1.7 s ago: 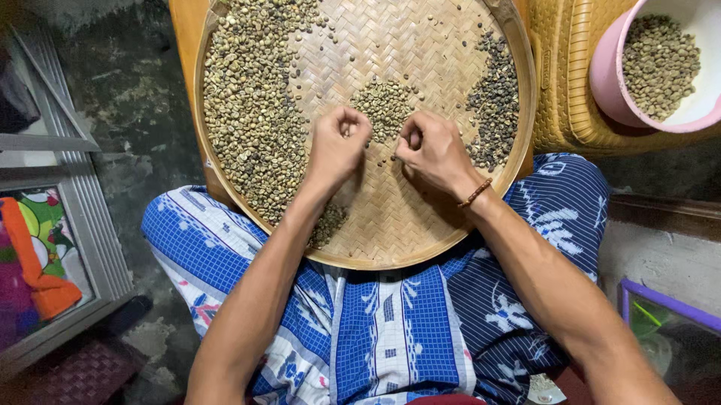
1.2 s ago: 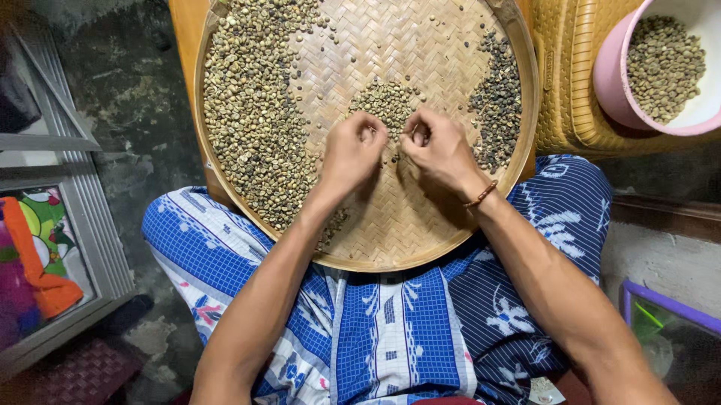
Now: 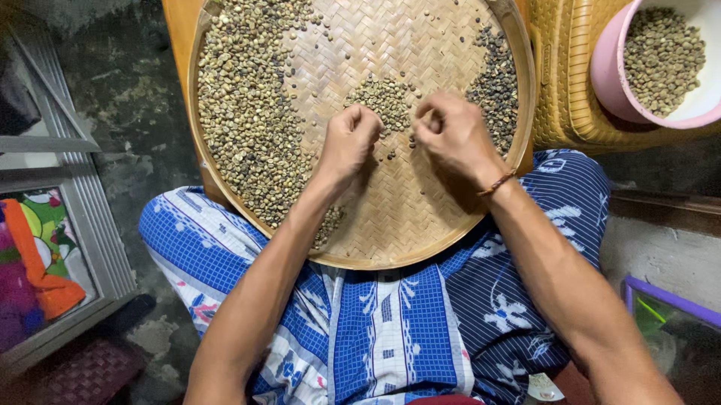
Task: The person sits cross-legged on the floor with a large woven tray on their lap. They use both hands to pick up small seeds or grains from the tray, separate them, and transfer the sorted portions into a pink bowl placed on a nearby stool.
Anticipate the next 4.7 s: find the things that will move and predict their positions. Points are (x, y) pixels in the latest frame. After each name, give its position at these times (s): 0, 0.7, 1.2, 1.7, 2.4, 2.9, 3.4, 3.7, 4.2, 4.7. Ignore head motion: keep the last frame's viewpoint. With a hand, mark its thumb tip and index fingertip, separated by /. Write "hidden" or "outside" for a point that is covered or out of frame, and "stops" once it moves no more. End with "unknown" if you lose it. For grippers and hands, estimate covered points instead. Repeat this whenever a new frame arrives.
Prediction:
small pile of coffee beans: (383, 101) (383, 101) (383, 101) (383, 101) (383, 101) (383, 101) (383, 101) (361, 117) (367, 126) (389, 119)
handful of green coffee beans: (434, 123) hidden hidden (526, 119) hidden hidden hidden hidden hidden hidden
left hand: (375, 121)/(378, 131) (400, 134)/(390, 143) (422, 94)/(425, 109) (439, 103)/(429, 113) (699, 30)/(680, 37) outside/(717, 78) (447, 36)/(453, 38) (335, 92)/(334, 86) (353, 112)/(351, 111) (356, 88)/(356, 92)
right hand: (420, 121)/(425, 118) (478, 100)/(477, 103) (463, 136)/(468, 133) (530, 87)/(530, 96) (712, 64)/(708, 86) outside (465, 86)/(474, 68) (353, 135)/(364, 76) (381, 124)/(379, 106) (396, 83)/(402, 79)

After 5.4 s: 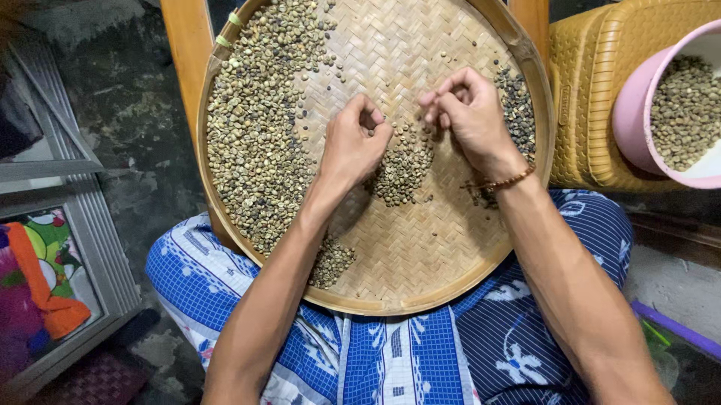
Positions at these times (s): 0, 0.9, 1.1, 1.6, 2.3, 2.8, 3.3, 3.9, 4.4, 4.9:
handful of green coffee beans: hidden hidden hidden hidden (453, 116) (432, 133) (461, 114) hidden hidden hidden
left hand: (384, 122)/(378, 120) (388, 125)/(386, 119) (386, 133)/(393, 132) (390, 132)/(390, 134) (396, 136)/(390, 138) (378, 116)/(381, 118) (388, 124)/(388, 133) (388, 107)/(392, 114) (399, 121)/(395, 129) (400, 115)/(392, 117)
right hand: (433, 95)/(436, 93) (435, 106)/(436, 108) (419, 129)/(422, 125) (439, 113)/(440, 111) (431, 120)/(432, 120) (418, 136)/(424, 135) (441, 116)/(444, 111) (451, 106)/(455, 103) (428, 127)/(434, 128) (426, 131)/(435, 128)

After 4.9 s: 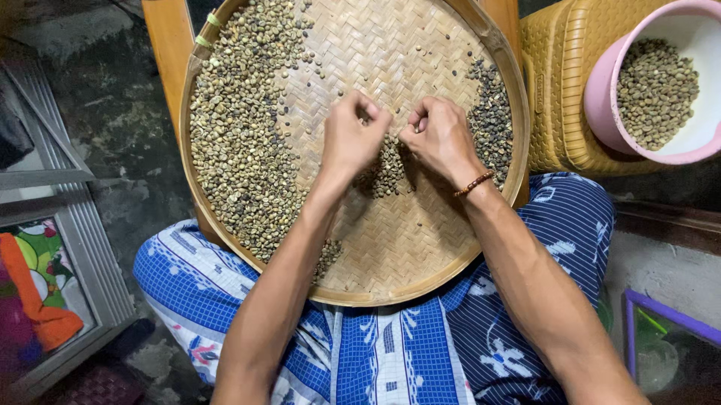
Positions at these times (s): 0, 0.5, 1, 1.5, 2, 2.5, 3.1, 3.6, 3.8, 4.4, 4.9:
handful of green coffee beans: hidden (439, 120) hidden hidden hidden (445, 116) (437, 129) (432, 138) (435, 137) (439, 129) hidden
left hand: (381, 115)/(374, 118) (373, 133)/(374, 136) (376, 126)/(377, 124) (375, 113)/(378, 116) (381, 133)/(381, 135) (385, 125)/(383, 124) (381, 133)/(387, 141) (393, 122)/(394, 124) (387, 110)/(391, 113) (392, 134)/(390, 139) (394, 145)/(387, 147)
right hand: (410, 130)/(417, 126) (421, 125)/(421, 124) (404, 137)/(412, 137) (429, 114)/(430, 116) (412, 132)/(418, 133) (428, 125)/(432, 123) (439, 105)/(442, 107) (421, 148)/(416, 139) (424, 141)/(422, 135) (423, 135)/(428, 129) (437, 114)/(443, 110)

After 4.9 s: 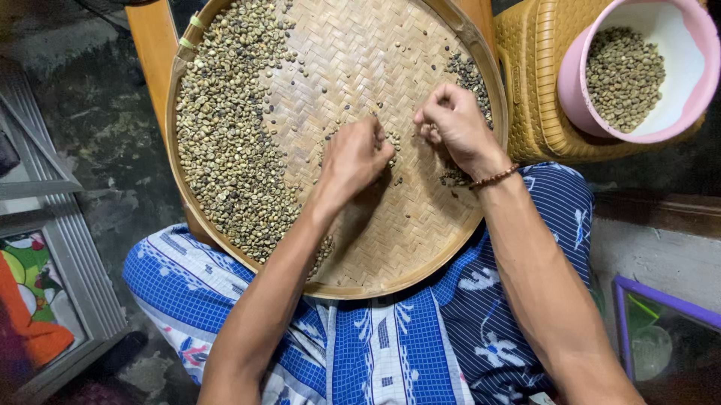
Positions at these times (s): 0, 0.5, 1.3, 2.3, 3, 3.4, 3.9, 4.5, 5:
handful of green coffee beans: hidden hidden hidden hidden hidden (462, 118) (508, 141) hidden hidden
left hand: (382, 143)/(375, 146) (379, 123)/(377, 121) (376, 138)/(377, 131) (383, 134)/(383, 130) (377, 116)/(378, 122) (418, 146)/(414, 140) (450, 155)/(444, 147) outside/(714, 44) (657, 77)/(689, 58)
right hand: (421, 111)/(427, 107) (403, 140)/(406, 138) (403, 140)/(403, 135) (407, 140)/(409, 137) (408, 141)/(414, 140) (463, 95)/(461, 106) (494, 118)/(491, 129) outside (683, 63)/(697, 38)

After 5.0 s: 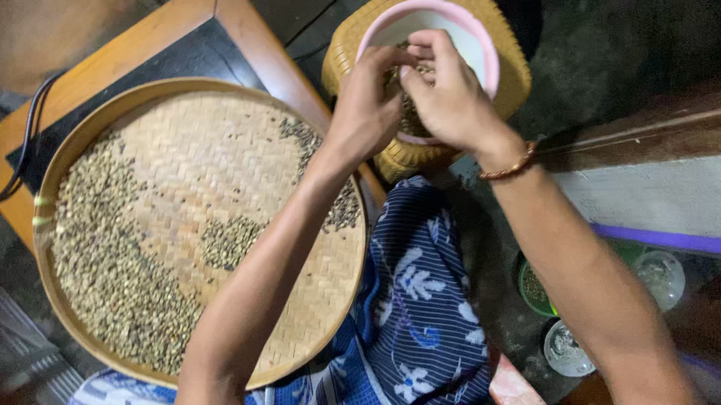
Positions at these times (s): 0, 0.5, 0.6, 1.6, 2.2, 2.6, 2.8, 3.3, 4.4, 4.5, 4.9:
small pile of coffee beans: (230, 242) (230, 242) (230, 242) (175, 290) (93, 329) stops
handful of green coffee beans: hidden hidden hidden hidden hidden hidden hidden (240, 202) (226, 224) (228, 228) (236, 222)
left hand: (397, 87)/(411, 62) (209, 229)/(207, 220) (192, 255)/(189, 244) (203, 244)/(198, 247) (192, 253)/(187, 243) (187, 247)/(184, 247) (184, 246)/(184, 246) (210, 258)/(210, 250) (199, 235)/(197, 236) (188, 242)/(184, 242) (205, 246)/(207, 241)
right hand: (405, 71)/(412, 41) (247, 235)/(235, 213) (239, 261)/(212, 236) (227, 234)/(229, 228) (234, 232)/(238, 226) (222, 220)/(225, 216) (226, 232)/(229, 228) (226, 211)/(226, 207) (219, 229)/(217, 225) (221, 232)/(221, 227) (216, 210)/(219, 210)

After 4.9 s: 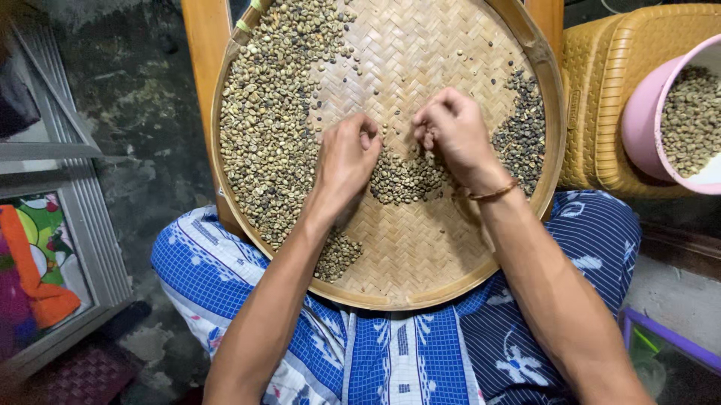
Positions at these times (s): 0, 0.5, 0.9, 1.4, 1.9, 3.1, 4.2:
handful of green coffee beans: (430, 137) (442, 133) (450, 130) hidden hidden hidden (414, 134)
left hand: (371, 138)/(375, 133) (363, 122)/(363, 124) (382, 135)/(378, 133) (360, 113)/(363, 117) (355, 142)/(356, 134) (353, 155)/(352, 153) (355, 132)/(354, 133)
right hand: (420, 112)/(423, 115) (404, 134)/(408, 133) (432, 132)/(434, 132) (418, 124)/(424, 124) (399, 130)/(405, 129) (385, 154)/(390, 151) (405, 118)/(405, 118)

